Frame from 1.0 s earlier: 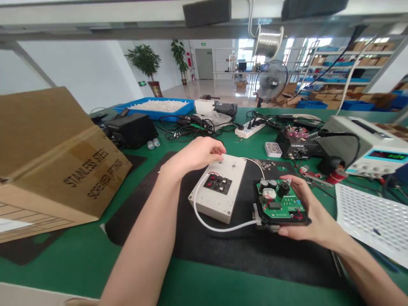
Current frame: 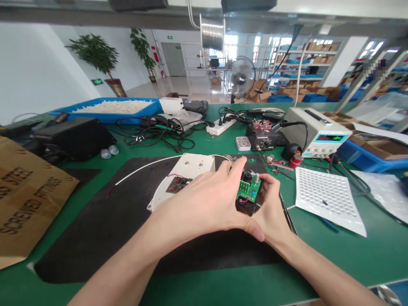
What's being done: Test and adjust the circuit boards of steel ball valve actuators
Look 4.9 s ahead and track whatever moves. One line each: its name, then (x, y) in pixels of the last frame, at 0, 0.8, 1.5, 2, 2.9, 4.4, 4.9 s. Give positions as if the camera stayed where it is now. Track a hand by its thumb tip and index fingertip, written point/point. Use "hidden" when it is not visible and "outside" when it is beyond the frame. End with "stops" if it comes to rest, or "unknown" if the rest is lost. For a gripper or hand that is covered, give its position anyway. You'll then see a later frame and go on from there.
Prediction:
steel ball valve actuator with green circuit board: (249, 192) (236, 205) (217, 204) (201, 205) (216, 206) stops
white sheet of round stickers: (328, 198) (328, 198) (328, 198) (328, 198) (345, 218) hidden (340, 197)
left hand: (261, 238)/(250, 160) (227, 245)/(249, 166) (183, 175)/(190, 148) (180, 163)/(186, 143) (310, 245)/(315, 242) (323, 254)/(329, 260) unknown
right hand: (231, 214)/(257, 177) (233, 235)/(243, 176) (216, 217)/(237, 173) (216, 225)/(237, 174) (377, 237)/(355, 220) (365, 252)/(372, 240) (358, 211)/(371, 209)

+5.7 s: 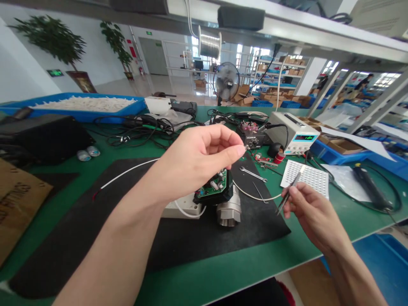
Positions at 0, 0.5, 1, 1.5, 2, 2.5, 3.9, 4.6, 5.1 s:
steel ball valve actuator with green circuit board: (217, 192) (217, 192) (217, 192) (217, 192) (217, 189) (238, 185) (241, 189) (237, 192) (233, 191)
metal tweezers: (289, 193) (302, 167) (298, 166) (296, 165) (276, 163) (271, 157) (265, 163) (266, 161) (271, 170)
small round sticker: (245, 148) (263, 160) (260, 161) (257, 159) (248, 164) (253, 157) (250, 163) (251, 162) (247, 177)
left hand: (247, 151)/(245, 154) (271, 162)/(260, 163) (265, 162)/(257, 162) (264, 162)/(255, 162) (206, 208)/(220, 167) (234, 200)/(242, 157) (242, 228)/(242, 157) (242, 218)/(241, 158) (237, 212)/(231, 167)
right hand: (290, 190)/(285, 193) (308, 161)/(309, 160) (299, 161)/(302, 162) (296, 159)/(297, 160) (273, 161)/(277, 158) (267, 154)/(268, 152) (262, 161)/(262, 158) (267, 158)/(268, 157) (272, 167)/(274, 164)

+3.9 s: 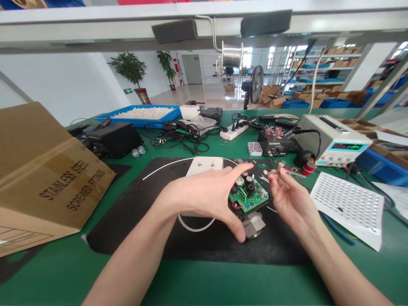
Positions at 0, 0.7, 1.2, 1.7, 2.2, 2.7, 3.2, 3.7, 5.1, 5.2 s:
steel ball valve actuator with green circuit board: (249, 200) (244, 202) (241, 200) (237, 208) (237, 208) stops
metal tweezers: (286, 173) (287, 171) (290, 183) (285, 197) (281, 199) (279, 196) (285, 200) stops
small round sticker: (265, 173) (266, 171) (259, 188) (246, 201) (242, 203) (243, 204) stops
left hand: (244, 241)/(255, 166) (247, 230)/(253, 167) (243, 223)/(241, 176) (237, 230)/(237, 197) (236, 229)/(237, 204) (237, 229)/(237, 206) (236, 230)/(242, 206) (237, 232)/(236, 206) unknown
right hand: (279, 172)/(280, 168) (285, 169)/(287, 168) (288, 181)/(292, 178) (275, 193)/(283, 192) (272, 195)/(278, 196) (272, 193)/(276, 192) (275, 196)/(282, 197) stops

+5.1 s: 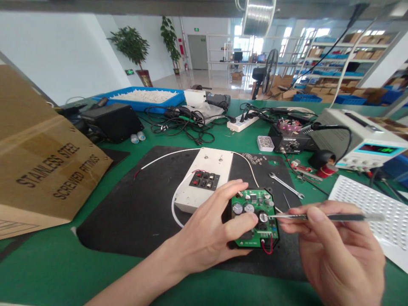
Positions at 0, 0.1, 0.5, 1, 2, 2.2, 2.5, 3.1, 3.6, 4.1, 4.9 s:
steel ball valve actuator with green circuit board: (253, 219) (253, 219) (253, 219) (253, 220) (253, 221) (253, 222) (253, 221) (253, 222) (253, 218) (251, 193) (249, 191)
metal tweezers: (325, 217) (324, 216) (328, 218) (336, 227) (353, 234) (350, 243) (346, 241) (345, 239) (364, 214) (314, 163) (286, 175)
right hand: (309, 210)/(318, 211) (310, 210)/(317, 211) (309, 211)/(319, 212) (311, 219)/(324, 223) (333, 226)/(349, 226) (328, 239)/(345, 238) (321, 237)/(336, 235) (318, 232)/(333, 229) (344, 207)/(354, 205) (316, 159)/(304, 166) (279, 176)/(275, 176)

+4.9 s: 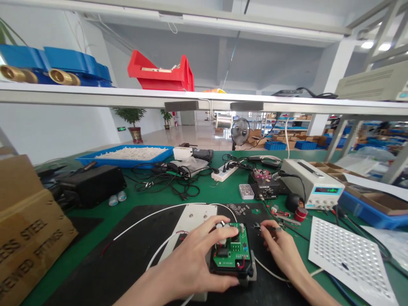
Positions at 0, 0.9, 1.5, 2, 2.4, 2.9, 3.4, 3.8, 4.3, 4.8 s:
left hand: (229, 285)/(236, 233) (229, 285)/(237, 233) (229, 284)/(237, 233) (229, 282)/(237, 232) (229, 282)/(237, 233) (228, 278)/(236, 232) stops
right hand: (262, 227)/(260, 227) (258, 234)/(253, 232) stops

